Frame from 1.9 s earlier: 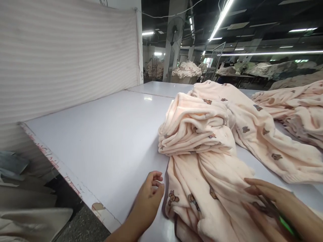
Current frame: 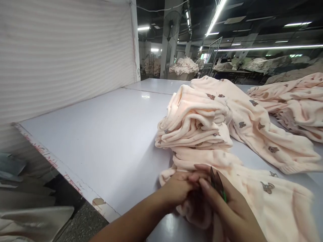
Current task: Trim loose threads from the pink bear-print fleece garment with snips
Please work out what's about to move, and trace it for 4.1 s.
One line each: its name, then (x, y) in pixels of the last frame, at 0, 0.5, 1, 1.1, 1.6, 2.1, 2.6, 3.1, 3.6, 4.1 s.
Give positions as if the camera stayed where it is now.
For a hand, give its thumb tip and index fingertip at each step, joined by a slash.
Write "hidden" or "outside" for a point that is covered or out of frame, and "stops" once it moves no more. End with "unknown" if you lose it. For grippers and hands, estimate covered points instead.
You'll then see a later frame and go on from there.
pink bear-print fleece garment: (242, 188) (239, 186) (230, 181) (229, 182) (234, 184) (232, 182) (223, 175) (222, 173) (215, 169) (214, 169)
green-handled thread snips: (220, 187) (217, 180) (193, 178) (196, 177) (200, 176) (202, 178) (192, 195) (196, 181) (192, 185) (179, 190)
left hand: (203, 185)/(206, 189) (175, 180)/(180, 179) (214, 213)/(218, 217) (196, 204)/(200, 204) (173, 188)/(168, 187) (181, 170)/(184, 162) (170, 169)/(171, 165) (178, 169)/(179, 169) (170, 158)/(169, 170) (171, 157)/(173, 168)
right hand: (210, 182)/(203, 168) (208, 173)/(202, 165) (186, 176)/(181, 174) (186, 172)/(180, 169) (190, 171)/(185, 167) (189, 174)/(187, 166) (187, 195)/(183, 187) (189, 176)/(190, 169) (182, 176)/(179, 171) (177, 188)/(173, 181)

